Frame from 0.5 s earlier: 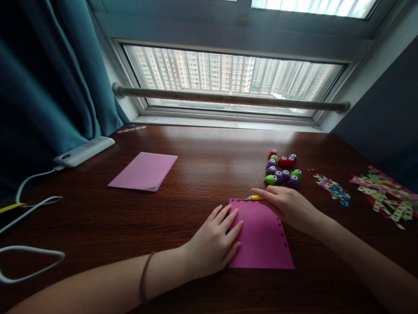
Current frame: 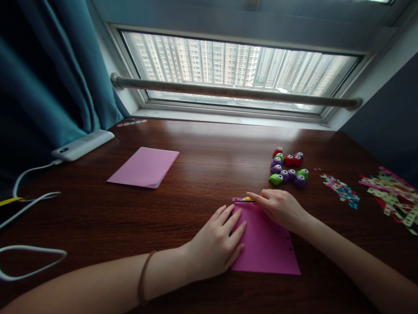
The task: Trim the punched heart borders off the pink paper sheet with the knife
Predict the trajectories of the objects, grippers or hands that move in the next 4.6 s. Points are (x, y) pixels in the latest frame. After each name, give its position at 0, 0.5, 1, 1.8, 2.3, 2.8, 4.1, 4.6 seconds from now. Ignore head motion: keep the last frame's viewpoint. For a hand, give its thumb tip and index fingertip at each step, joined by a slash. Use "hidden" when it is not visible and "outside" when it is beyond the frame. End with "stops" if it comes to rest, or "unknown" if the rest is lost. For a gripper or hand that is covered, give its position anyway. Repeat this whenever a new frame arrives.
yellow utility knife: (255, 200) (254, 200) (254, 200) (262, 201) (254, 201) (253, 201) (274, 205) (288, 205)
right hand: (260, 203)/(249, 195) (260, 203)/(248, 195) (261, 204)/(250, 197) (269, 204)/(260, 198) (260, 204)/(250, 198) (258, 204)/(249, 198) (282, 209)/(273, 203) (298, 208)/(286, 202)

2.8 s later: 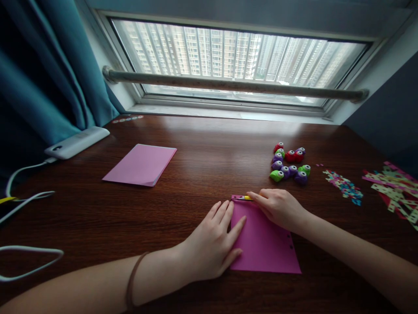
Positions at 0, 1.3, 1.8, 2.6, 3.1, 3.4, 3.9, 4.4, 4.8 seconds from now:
bright pink paper sheet: (264, 235) (264, 234) (263, 233) (262, 233) (262, 234) (270, 251) (284, 270) stops
yellow utility knife: (253, 198) (275, 202) (290, 201) (300, 202) (302, 202) (317, 205) (297, 244) (292, 252) (292, 252)
left hand: (242, 251)/(246, 219) (241, 251)/(246, 219) (241, 248)/(247, 218) (238, 248)/(246, 218) (240, 248)/(247, 218) (252, 287)/(253, 236) (266, 295)/(265, 253) (246, 258)/(263, 230) (246, 256)/(263, 241)
right hand: (258, 202)/(249, 196) (283, 206)/(273, 200) (299, 205)/(287, 199) (310, 207)/(298, 199) (311, 207)/(298, 199) (317, 211)/(306, 202) (303, 251)/(294, 246) (291, 264)/(293, 255) (291, 261)/(292, 252)

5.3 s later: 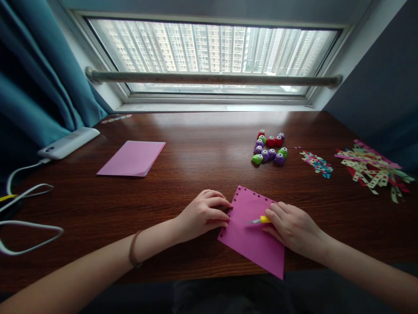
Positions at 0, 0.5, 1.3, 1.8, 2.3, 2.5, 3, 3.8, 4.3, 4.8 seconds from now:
yellow utility knife: (267, 219) (267, 220) (267, 220) (267, 221) (267, 207) (255, 199) (248, 198) stops
left hand: (228, 226)/(232, 222) (228, 232)/(225, 228) (221, 236)/(219, 232) (228, 222)/(226, 220) (243, 248)/(242, 216) (243, 248)/(242, 216) (242, 245)/(241, 215) (242, 241)/(241, 214) stops
right hand: (265, 226)/(268, 221) (264, 226)/(268, 222) (266, 225)/(268, 220) (265, 230)/(267, 222) (269, 210)/(265, 208) (259, 202)/(254, 199) (255, 201)/(248, 197) (257, 200)/(250, 198) (257, 199)/(256, 200) (257, 200)/(252, 199)

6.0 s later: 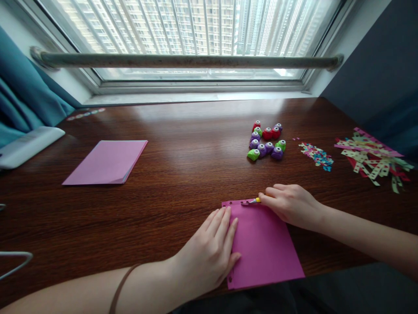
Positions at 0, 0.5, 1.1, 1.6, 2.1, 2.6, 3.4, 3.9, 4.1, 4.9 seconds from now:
bright pink paper sheet: (260, 242) (260, 243) (260, 243) (259, 243) (260, 242) (259, 242) (259, 242) (259, 242) (259, 242) (241, 263)
yellow utility knife: (259, 200) (262, 200) (266, 200) (268, 199) (274, 200) (276, 199) (284, 199) (291, 198) (297, 198) (263, 191)
right hand: (269, 202)/(264, 202) (271, 203)/(265, 201) (275, 202)/(269, 201) (277, 202)/(271, 200) (283, 202)/(276, 200) (285, 203)/(280, 203) (294, 202)/(287, 200) (302, 200)/(293, 199) (308, 200)/(297, 198) (257, 208)/(263, 192)

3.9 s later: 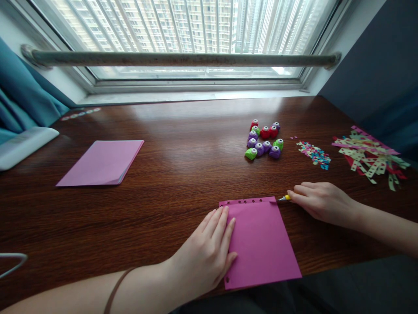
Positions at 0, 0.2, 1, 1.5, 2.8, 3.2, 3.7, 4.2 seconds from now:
bright pink paper sheet: (257, 242) (257, 242) (239, 263) (236, 269) (235, 272) (234, 273) (233, 270) (232, 269)
yellow utility knife: (289, 197) (295, 197) (260, 192) (256, 197) (258, 220) (260, 220) (250, 210) (250, 214)
left hand: (236, 253)/(236, 223) (235, 254)/(236, 223) (234, 256)/(240, 228) (237, 277)/(245, 246) (228, 278)/(242, 248) (228, 280)/(243, 248) (227, 280)/(243, 248) (226, 277)/(241, 245)
right hand: (299, 199)/(290, 198) (305, 199)/(295, 197) (254, 207)/(260, 192) (249, 212)/(256, 195) (252, 221)/(258, 207) (252, 216)/(257, 207) (240, 211)/(250, 196) (242, 213)/(250, 198)

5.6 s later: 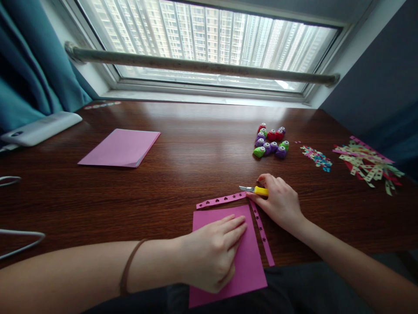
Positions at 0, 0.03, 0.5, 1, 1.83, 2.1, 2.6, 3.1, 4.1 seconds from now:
bright pink paper sheet: (230, 253) (230, 253) (229, 247) (246, 239) (249, 234) (250, 234) (252, 232) (255, 223) (256, 213)
yellow utility knife: (262, 191) (262, 191) (291, 181) (350, 200) (324, 178) (328, 188) stops
pink heart-punched border strip: (248, 195) (248, 195) (258, 192) (258, 192) (258, 192) (269, 194) (312, 168) (371, 153) (378, 148)
left hand: (237, 263)/(246, 240) (236, 263)/(246, 240) (235, 261)/(251, 239) (240, 263)/(258, 230) (244, 263)/(257, 229) (244, 275)/(257, 244) (242, 277)/(254, 243) (242, 279)/(259, 238) (242, 258)/(260, 225)
right hand: (250, 192)/(261, 184) (251, 191)/(261, 184) (276, 181)/(284, 176) (332, 184)/(333, 183) (310, 175)/(314, 171) (268, 194)/(268, 189) (308, 167)/(309, 164) (368, 151)/(376, 154) (260, 187)/(261, 191)

